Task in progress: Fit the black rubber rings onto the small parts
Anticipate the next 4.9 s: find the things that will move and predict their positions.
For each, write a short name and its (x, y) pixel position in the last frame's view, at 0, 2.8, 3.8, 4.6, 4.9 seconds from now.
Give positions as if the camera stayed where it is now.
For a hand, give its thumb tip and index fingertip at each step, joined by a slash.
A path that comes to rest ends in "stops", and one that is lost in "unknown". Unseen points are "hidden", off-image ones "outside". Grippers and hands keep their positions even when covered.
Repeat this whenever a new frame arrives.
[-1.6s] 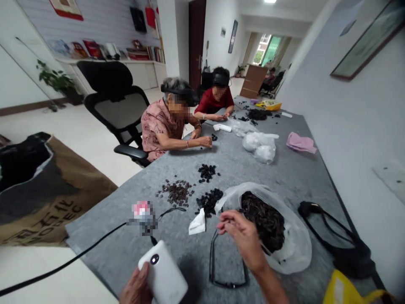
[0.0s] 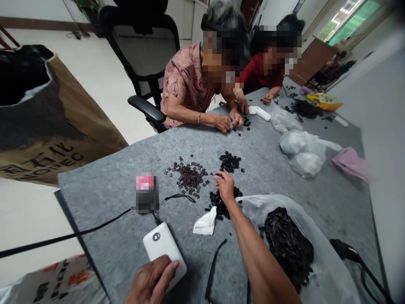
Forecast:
white power bank: (164, 255) hidden (173, 251) (180, 243) (182, 208)
right hand: (214, 173)/(215, 174) (221, 134)/(224, 136) (214, 146)/(212, 144) (186, 247)/(183, 247) (190, 207)/(187, 208)

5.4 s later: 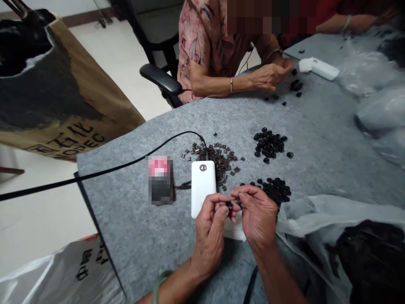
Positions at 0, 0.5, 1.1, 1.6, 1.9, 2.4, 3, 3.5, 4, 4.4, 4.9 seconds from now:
small round black part: (228, 206) (247, 205) (245, 209) (253, 212) (253, 207) (251, 206) (249, 207) (249, 209) stops
left hand: (225, 206)/(228, 204) (249, 199)/(248, 200) (247, 204)/(245, 205) (255, 211)/(255, 206) (256, 211)/(253, 202) (254, 212)/(253, 201) (253, 208)/(250, 203) stops
right hand: (239, 192)/(238, 193) (252, 201)/(250, 202) (260, 202)/(256, 204) (262, 203)/(255, 199) (259, 202)/(255, 203) (258, 202)/(254, 203) (264, 204)/(260, 209) (267, 207)/(261, 211) (263, 211)/(261, 213) (260, 211)/(261, 213) (261, 213)/(259, 217)

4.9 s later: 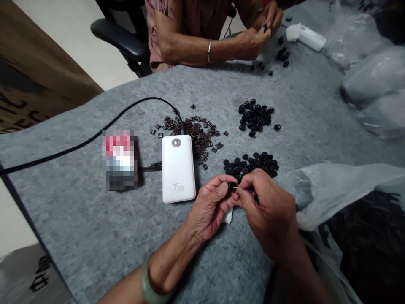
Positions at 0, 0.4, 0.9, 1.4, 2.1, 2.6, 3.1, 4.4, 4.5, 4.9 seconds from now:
left hand: (234, 184)/(234, 181) (237, 186)/(234, 184) (236, 187)/(236, 187) (234, 185)/(235, 184) (235, 184)/(234, 185) (236, 184)/(232, 189) (236, 185)/(233, 186) (232, 182)/(234, 191) stops
right hand: (244, 188)/(242, 192) (243, 187)/(241, 193) (240, 186)/(238, 192) (241, 185)/(240, 191) (243, 188)/(239, 192) (242, 192)/(238, 202) (240, 193)/(236, 203) (238, 188)/(239, 195) stops

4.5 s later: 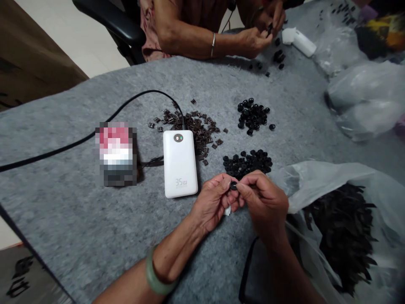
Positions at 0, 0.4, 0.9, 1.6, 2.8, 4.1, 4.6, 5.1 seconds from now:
small round black part: (233, 186) (233, 186) (234, 186) (240, 191) (241, 189) (233, 184) stops
left hand: (235, 177)/(236, 185) (236, 178)/(235, 184) (239, 179)/(235, 186) (245, 186)/(240, 192) (246, 185)/(242, 193) unknown
right hand: (240, 183)/(239, 190) (240, 183)/(239, 192) (239, 187)/(236, 197) (240, 194)/(245, 199) (240, 189)/(241, 192) (236, 188)/(234, 191) (236, 190)/(238, 186) (230, 187)/(236, 186)

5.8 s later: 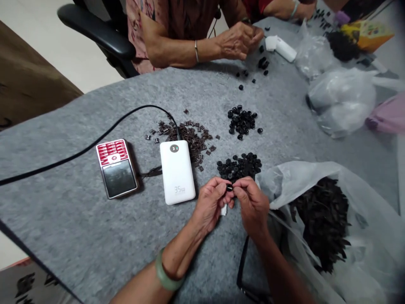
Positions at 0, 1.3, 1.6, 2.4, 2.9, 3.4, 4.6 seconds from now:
left hand: (231, 183)/(229, 185) (236, 187)/(232, 188) (236, 188)/(232, 188) (234, 190)/(234, 192) (230, 188)/(232, 190) (230, 188)/(233, 189) (234, 187)/(230, 186)
right hand: (237, 186)/(233, 190) (238, 191)/(236, 189) (234, 193)/(236, 193) (234, 192)/(229, 192) (231, 191)/(229, 192) (230, 190)/(229, 193) (237, 194)/(230, 184)

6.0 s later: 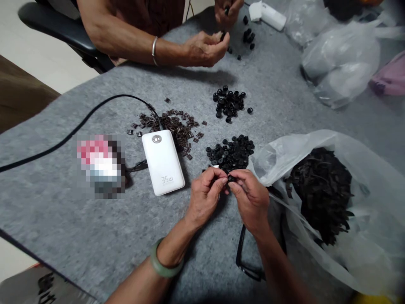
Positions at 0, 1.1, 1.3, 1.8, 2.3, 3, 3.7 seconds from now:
small round black part: (229, 179) (226, 177) (220, 177) (214, 169) (212, 170) (222, 172) (219, 174)
left hand: (227, 178)/(227, 181) (224, 175)/(224, 181) (219, 172)/(220, 181) (209, 170)/(213, 178) (207, 178)/(213, 174) (218, 175)/(218, 167) (218, 177)/(218, 171)
right hand: (232, 181)/(229, 176) (227, 179)/(223, 176) (223, 177)/(216, 176) (216, 173)/(210, 171) (215, 174)/(209, 172) (225, 171)/(221, 168) (228, 169)/(226, 171)

